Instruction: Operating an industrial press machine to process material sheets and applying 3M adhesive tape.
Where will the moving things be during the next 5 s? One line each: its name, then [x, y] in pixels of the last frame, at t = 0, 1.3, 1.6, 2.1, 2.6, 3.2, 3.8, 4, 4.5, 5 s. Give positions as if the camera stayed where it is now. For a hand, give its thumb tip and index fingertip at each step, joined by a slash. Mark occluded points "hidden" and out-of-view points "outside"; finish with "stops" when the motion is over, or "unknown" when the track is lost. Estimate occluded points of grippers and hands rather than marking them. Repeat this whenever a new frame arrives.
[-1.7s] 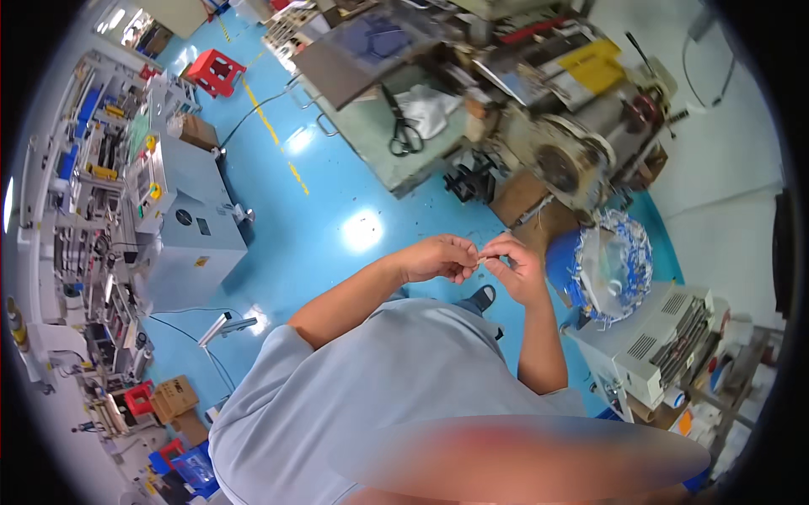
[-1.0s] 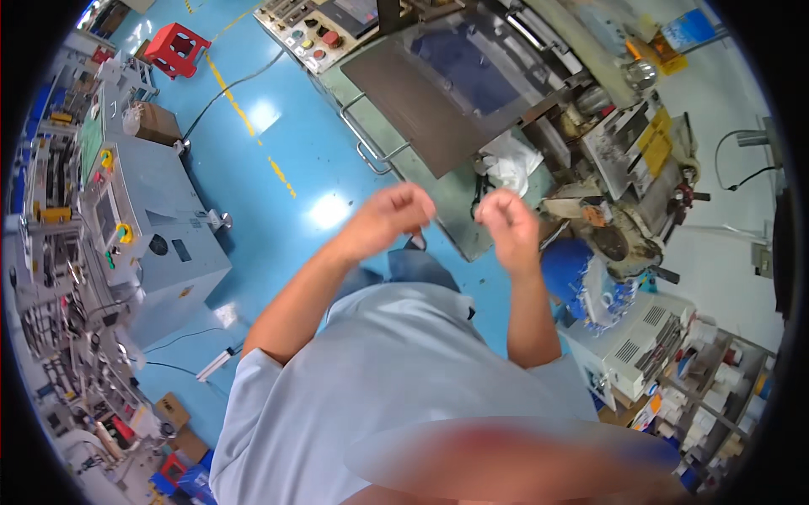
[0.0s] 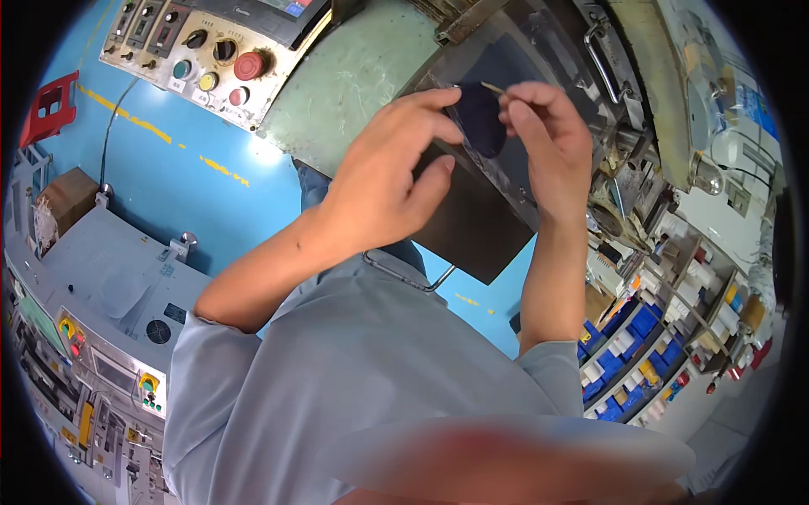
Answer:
small tan adhesive tape strip: [493, 88] [477, 89] [459, 78] [456, 74] [454, 71] [456, 74] [458, 69] [455, 68] [460, 80] [475, 95]
left hand: [438, 158]/[451, 136] [444, 73]/[437, 60] [438, 71]/[433, 61] [443, 71]/[445, 66] [446, 70]/[453, 64] [444, 72]/[458, 63] [445, 74]/[457, 68] [445, 72]/[453, 65] [446, 84]/[454, 68] [458, 91]/[463, 87]
right hand: [512, 105]/[508, 92] [490, 90]/[496, 89] [484, 79]/[488, 78] [474, 64]/[482, 65] [466, 61]/[475, 62] [470, 62]/[478, 67] [468, 66]/[477, 65] [466, 65]/[474, 63] [482, 60]/[497, 43] [477, 109]/[482, 103]

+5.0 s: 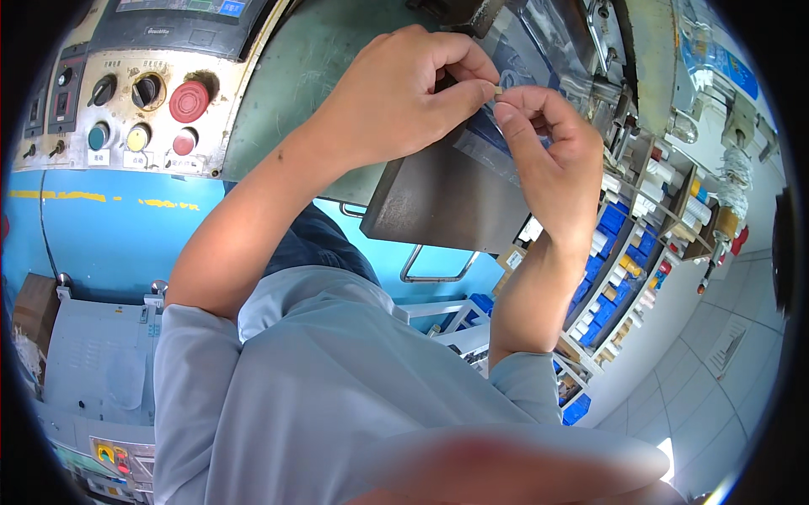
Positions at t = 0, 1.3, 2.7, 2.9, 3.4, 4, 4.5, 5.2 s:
small tan adhesive tape strip: [498, 92] [491, 100] hidden hidden [484, 102] hidden hidden hidden
left hand: [482, 92]/[480, 82] [473, 102]/[474, 96] [471, 100]/[488, 97] [471, 103]/[487, 99] [466, 96]/[483, 94] [462, 100]/[470, 101] [461, 98]/[468, 99] [468, 104]/[479, 100]

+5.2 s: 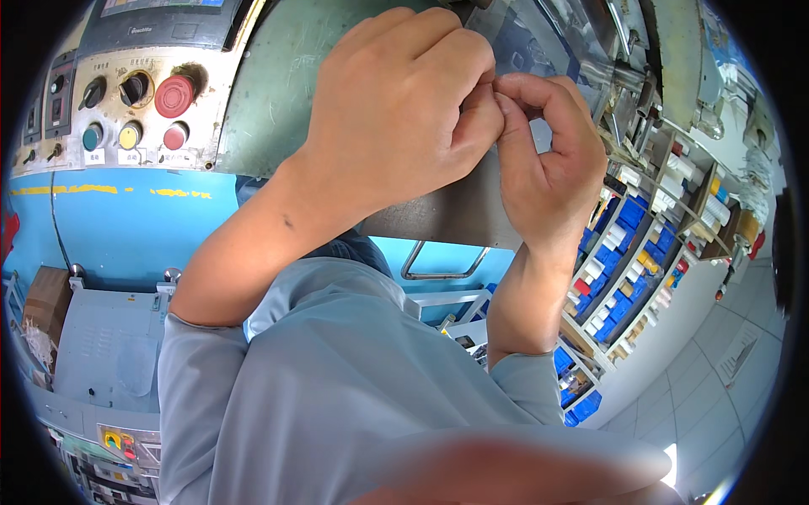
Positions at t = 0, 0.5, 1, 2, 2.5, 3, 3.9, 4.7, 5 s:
left hand: [471, 82]/[482, 77] [475, 84]/[471, 73] [471, 75]/[486, 64] [478, 76]/[489, 75] [488, 67]/[499, 65] [468, 70]/[477, 60] [455, 86]/[466, 77] [465, 89]/[462, 88] [462, 86]/[463, 85]

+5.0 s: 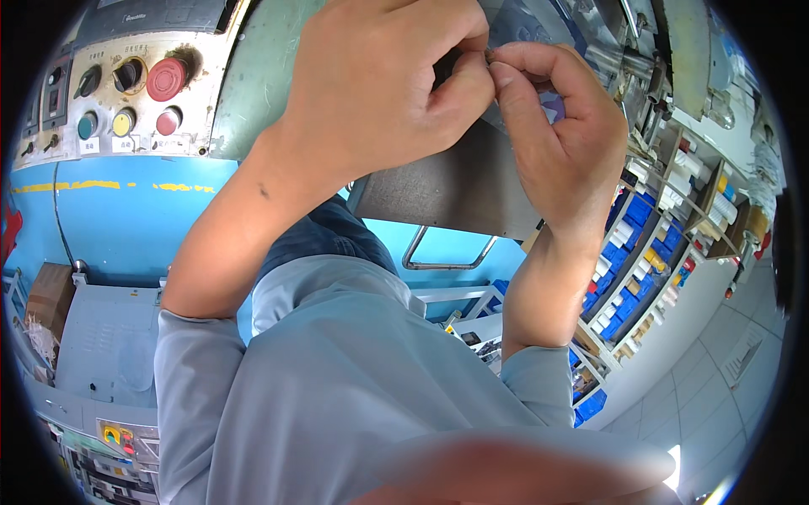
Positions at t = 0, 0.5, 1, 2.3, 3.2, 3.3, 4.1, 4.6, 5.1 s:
small tan adhesive tape strip: [489, 56] [492, 60] hidden [348, 74] [496, 255] [516, 254] hidden hidden hidden
dark metal press plate with handle and blue pad: [490, 129] [490, 129] [490, 129] [490, 129] [490, 129] [490, 129] [490, 129] [490, 129] [538, 113]
left hand: [465, 51]/[464, 47] [460, 55]/[470, 51] [461, 57]/[462, 48] [325, 82]/[326, 81] [490, 255]/[497, 256] [509, 254]/[514, 252] [502, 251]/[502, 250] [401, 264]/[382, 251] [464, 181]/[487, 142]
right hand: [502, 71]/[502, 60] [506, 71]/[503, 57] [503, 73]/[499, 61] [425, 125]/[434, 69] [495, 252]/[500, 250] [514, 254]/[518, 253] [606, 181]/[608, 176] [427, 271]/[444, 256] [393, 258]/[401, 235]

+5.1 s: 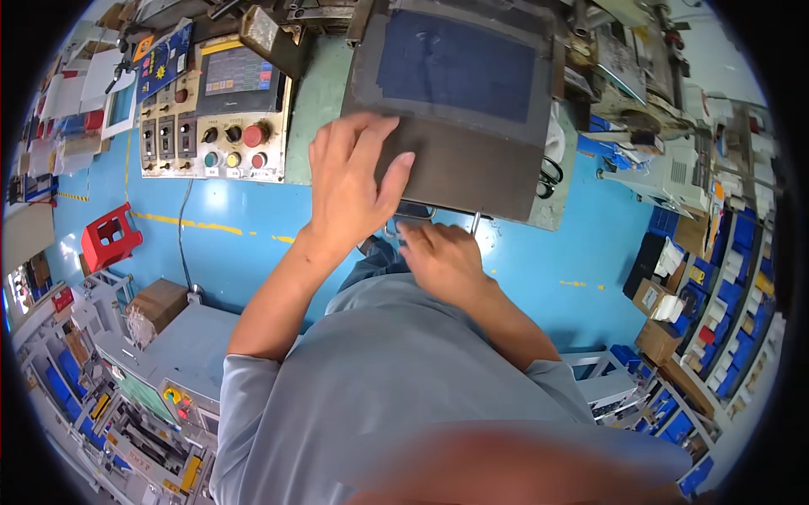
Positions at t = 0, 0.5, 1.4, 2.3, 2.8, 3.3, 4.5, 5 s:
dark metal press plate with handle and blue pad: [451, 98] [454, 108] [444, 129] [436, 141] [447, 111] stops
clear plastic film sheet: [456, 67] [456, 67] [456, 67] [463, 67] [478, 52] [474, 48] [458, 73] [471, 77]
left hand: [401, 160]/[395, 127] [432, 109]/[430, 75] [427, 110]/[433, 80] [461, 143]/[460, 108] [456, 124]/[460, 103] [454, 135]/[460, 116] [435, 217]/[448, 202] [424, 252]/[424, 243]
right hand: [409, 253]/[405, 228] [395, 271]/[393, 245] [386, 270]/[396, 260] [388, 273]/[391, 258] [496, 190]/[496, 149] [526, 128]/[520, 84] [487, 182]/[500, 131] [497, 192]/[507, 160]

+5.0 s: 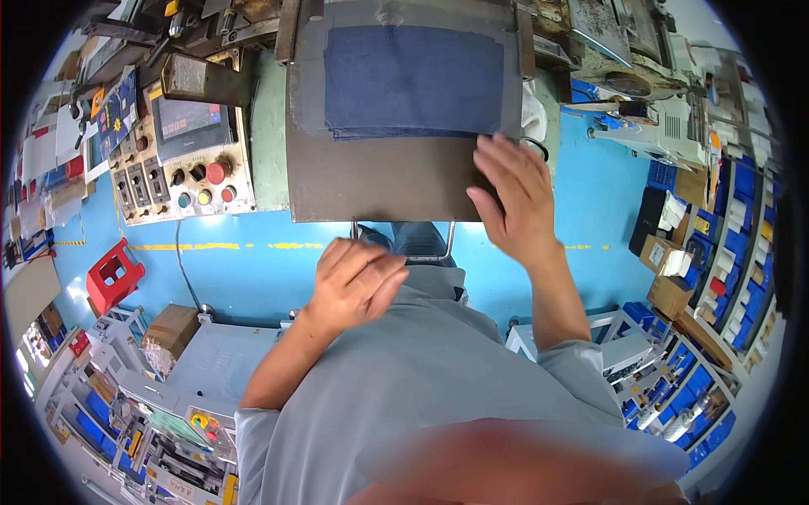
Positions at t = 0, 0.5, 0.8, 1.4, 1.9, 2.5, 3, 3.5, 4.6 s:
dark metal press plate with handle and blue pad: [407, 111] [406, 105] [410, 91] [411, 40] outside outside outside outside outside
left hand: [400, 270]/[397, 264] [376, 257]/[380, 269] [380, 241]/[393, 263] [379, 168]/[408, 196] [382, 87]/[423, 120] [469, 76]/[441, 85] [359, 162]/[351, 163] [281, 214]/[259, 197] [316, 160]/[305, 146]
right hand: [471, 195]/[477, 160] [387, 260]/[386, 249] [385, 246]/[388, 239] [389, 176]/[395, 166] [391, 105]/[397, 90] [390, 62]/[394, 55] [411, 33]/[406, 29] [427, 8]/[424, 6] [412, 9]/[411, 9]

